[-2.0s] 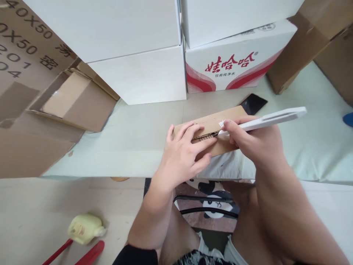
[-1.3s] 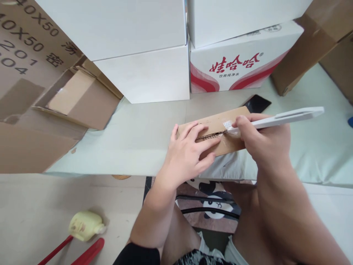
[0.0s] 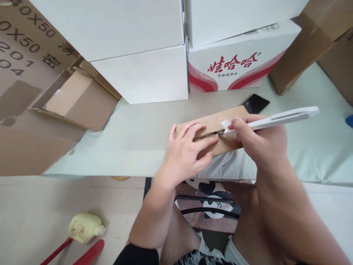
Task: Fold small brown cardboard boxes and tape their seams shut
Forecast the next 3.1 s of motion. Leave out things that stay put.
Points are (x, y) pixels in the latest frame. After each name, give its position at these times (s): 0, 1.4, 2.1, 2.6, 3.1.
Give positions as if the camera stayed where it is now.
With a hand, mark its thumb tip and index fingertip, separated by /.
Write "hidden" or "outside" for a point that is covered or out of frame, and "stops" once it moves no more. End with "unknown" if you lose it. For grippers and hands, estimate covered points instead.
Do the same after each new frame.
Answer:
white utility knife: (271, 121) (317, 125) (261, 115) hidden hidden
left hand: (210, 152)/(217, 141) (209, 150)/(212, 137) (209, 147)/(212, 135) (208, 147)/(212, 136) (203, 139)/(207, 134)
right hand: (230, 120)/(235, 134) (307, 113)/(297, 110) (257, 122)/(260, 121) (248, 128)/(246, 128) (252, 121)/(243, 122)

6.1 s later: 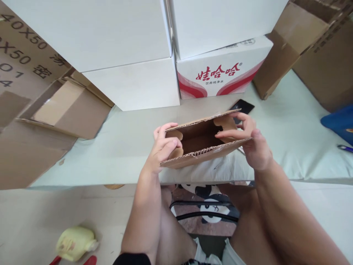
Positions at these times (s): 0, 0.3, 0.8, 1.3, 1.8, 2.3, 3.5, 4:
right hand: (258, 128)/(218, 135) (256, 130)/(216, 135) (255, 128)/(218, 138) (255, 127)/(220, 137) (255, 126)/(221, 136) (256, 127)/(222, 136) (249, 124)/(223, 137) (250, 125)/(223, 137)

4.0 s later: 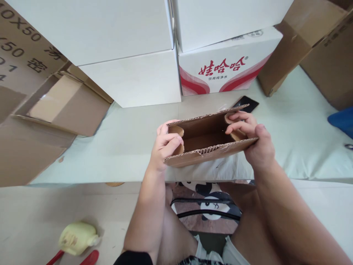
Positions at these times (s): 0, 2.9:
left hand: (178, 137)/(178, 152) (91, 154)/(125, 163)

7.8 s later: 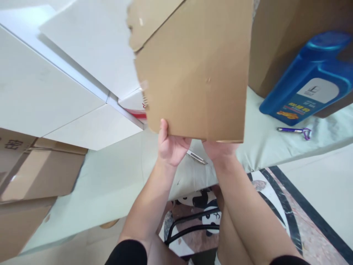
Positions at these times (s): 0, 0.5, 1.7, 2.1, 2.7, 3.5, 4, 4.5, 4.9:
small brown cardboard box with torn flap: (196, 70) (228, 42) (223, 85) stops
small brown cardboard box: (40, 174) (40, 174) (40, 174) (40, 174) (40, 174) (114, 159) (155, 169) stops
left hand: (162, 116)/(177, 113) (201, 88)/(213, 78) (131, 158)/(138, 162) (87, 189)/(85, 193) (60, 216)/(56, 221) (34, 232)/(40, 239) (102, 179)/(101, 166) (81, 187)/(98, 170) (78, 197)/(99, 186)
right hand: (232, 116)/(218, 115) (234, 117)/(231, 118) (190, 137)/(194, 133) (131, 175)/(137, 169) (28, 206)/(17, 206) (102, 174)/(97, 178) (155, 175)/(146, 182) (177, 157)/(168, 166) (171, 152)/(161, 160)

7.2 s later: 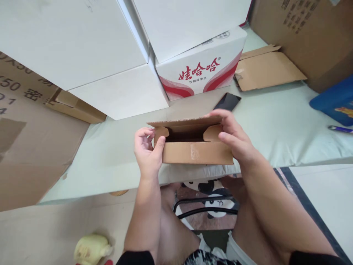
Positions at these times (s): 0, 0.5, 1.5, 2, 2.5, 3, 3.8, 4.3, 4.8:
left hand: (166, 137)/(152, 134) (162, 134)/(164, 134) stops
right hand: (216, 131)/(210, 117) (209, 129)/(206, 141) (218, 131)/(213, 132) (217, 132)/(213, 133) (216, 132)/(213, 133) (217, 132)/(213, 132) (217, 140)/(214, 138) (214, 139)/(213, 136) (221, 127)/(214, 124)

